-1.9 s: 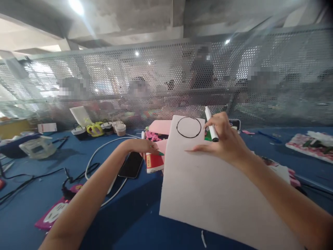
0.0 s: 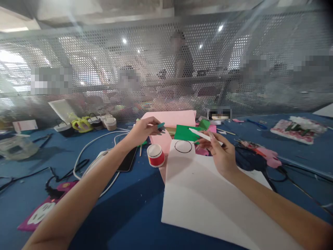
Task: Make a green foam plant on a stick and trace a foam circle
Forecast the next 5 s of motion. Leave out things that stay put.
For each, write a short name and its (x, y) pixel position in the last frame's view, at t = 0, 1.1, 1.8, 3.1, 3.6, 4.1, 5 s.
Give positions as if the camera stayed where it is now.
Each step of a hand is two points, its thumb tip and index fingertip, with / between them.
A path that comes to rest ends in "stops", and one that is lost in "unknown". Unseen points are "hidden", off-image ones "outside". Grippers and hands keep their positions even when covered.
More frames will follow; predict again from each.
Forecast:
large white foam sheet: (213, 197) (213, 197) (213, 197) (213, 197) (215, 199) (221, 205) (221, 206)
red and white paper cup: (156, 156) (156, 156) (156, 156) (143, 153) (140, 150) stops
white marker pen: (205, 137) (195, 143) (189, 162) hidden hidden hidden (221, 139)
black marker cap: (161, 129) (174, 139) (180, 161) hidden hidden hidden hidden
red utility knife: hidden (209, 141) (209, 141) (209, 141) (211, 143) (213, 128) (231, 150)
left hand: (159, 125)/(160, 126) (175, 142)/(177, 138) (182, 148)/(179, 159) (149, 151)/(146, 137) (178, 168)/(172, 147) (184, 164)/(169, 142) (183, 162)/(179, 153)
right hand: (210, 137)/(205, 133) (204, 143)/(197, 142) (189, 166)/(192, 168) (209, 143)/(212, 143) (201, 138)/(205, 140) (205, 121)/(206, 126) (212, 139)/(210, 140)

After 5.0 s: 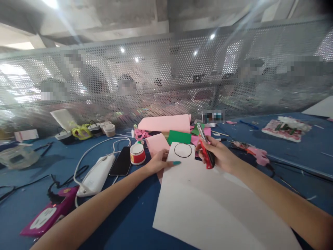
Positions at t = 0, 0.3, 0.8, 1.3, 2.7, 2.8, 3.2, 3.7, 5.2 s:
large white foam sheet: (211, 203) (210, 198) (208, 200) (208, 199) (207, 198) (207, 199) (208, 201) (208, 196) (208, 196)
red utility knife: (206, 149) (196, 151) (187, 153) (189, 153) (186, 151) (187, 148) (186, 147) (180, 154) (169, 153)
left hand: (177, 164)/(174, 156) (174, 158)/(170, 152) (174, 160)/(169, 153) (173, 160)/(169, 154) (174, 160)/(171, 153) (174, 160)/(171, 152) (178, 171)/(177, 159) (177, 171)/(177, 161) (178, 172)/(178, 164)
right hand: (200, 141)/(200, 142) (194, 158)/(192, 151) (190, 160)/(188, 154) (188, 165)/(191, 155) (192, 154)/(193, 155) (195, 151)/(195, 152) (195, 151)/(194, 148) (192, 158)/(191, 154) (186, 157)/(190, 155)

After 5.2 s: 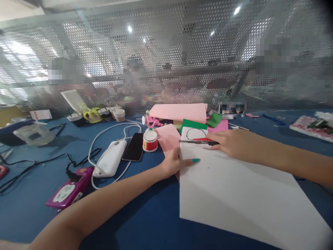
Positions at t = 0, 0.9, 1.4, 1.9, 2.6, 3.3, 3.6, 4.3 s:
large white foam sheet: (234, 190) (235, 191) (238, 192) (240, 193) (237, 194) (242, 197) stops
red utility knife: (203, 141) hidden hidden (207, 140) (214, 143) (217, 144) (225, 146) (229, 147)

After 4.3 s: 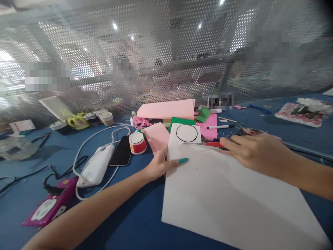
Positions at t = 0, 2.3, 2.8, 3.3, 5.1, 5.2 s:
large white foam sheet: (223, 193) (210, 179) (210, 181) (210, 168) (214, 146) (214, 150)
red utility knife: (212, 144) (199, 128) (200, 128) (204, 108) (208, 106) (204, 105)
small white foam piece with drawn circle: hidden hidden (174, 140) (175, 126) (142, 113) (150, 120)
right hand: (229, 146)/(225, 146) (197, 131)/(202, 130) (197, 130)/(202, 133) (205, 110)/(210, 121) (201, 108)/(212, 113) (199, 108)/(208, 113)

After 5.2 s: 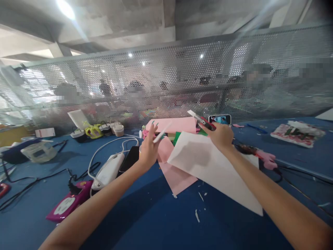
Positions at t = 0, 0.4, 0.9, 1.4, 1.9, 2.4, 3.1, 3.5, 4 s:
large white foam sheet: (216, 163) (227, 173) stops
red utility knife: (205, 123) (191, 140) (189, 146) (192, 143) (189, 145) (210, 144) (209, 149) (212, 148) (213, 150)
small white foam piece with drawn circle: (162, 133) (177, 149) (178, 159) (178, 154) (182, 163) (183, 164) (201, 170) (197, 169) (184, 157)
left hand: (159, 139)/(158, 126) (170, 156)/(171, 138) (183, 180)/(169, 141) (179, 167)/(167, 143) (182, 172)/(176, 147) (183, 176)/(180, 151) (205, 182)/(194, 148) (208, 185)/(197, 147) (197, 164)/(181, 142)
right hand: (201, 125)/(208, 129) (181, 142)/(186, 143) (181, 154)/(188, 151) (186, 153)/(186, 145) (187, 158)/(183, 148) (206, 148)/(210, 151) (208, 151)/(208, 149) (209, 149)/(209, 150) (210, 152)/(211, 152)

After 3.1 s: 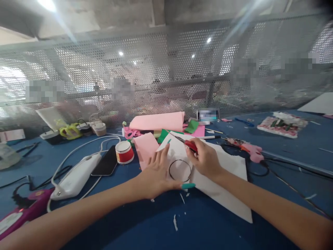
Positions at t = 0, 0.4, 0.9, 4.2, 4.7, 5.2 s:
small white foam piece with drawn circle: (180, 170) (175, 169) (161, 155) stops
left hand: (182, 184)/(172, 145) (187, 188)/(177, 144) (173, 163)/(159, 138) (172, 161)/(163, 144) stops
right hand: (187, 147)/(188, 145) (189, 145)/(190, 146) (191, 148)/(192, 149) (189, 146)/(189, 140) (183, 146)/(185, 149) (180, 149)/(184, 154)

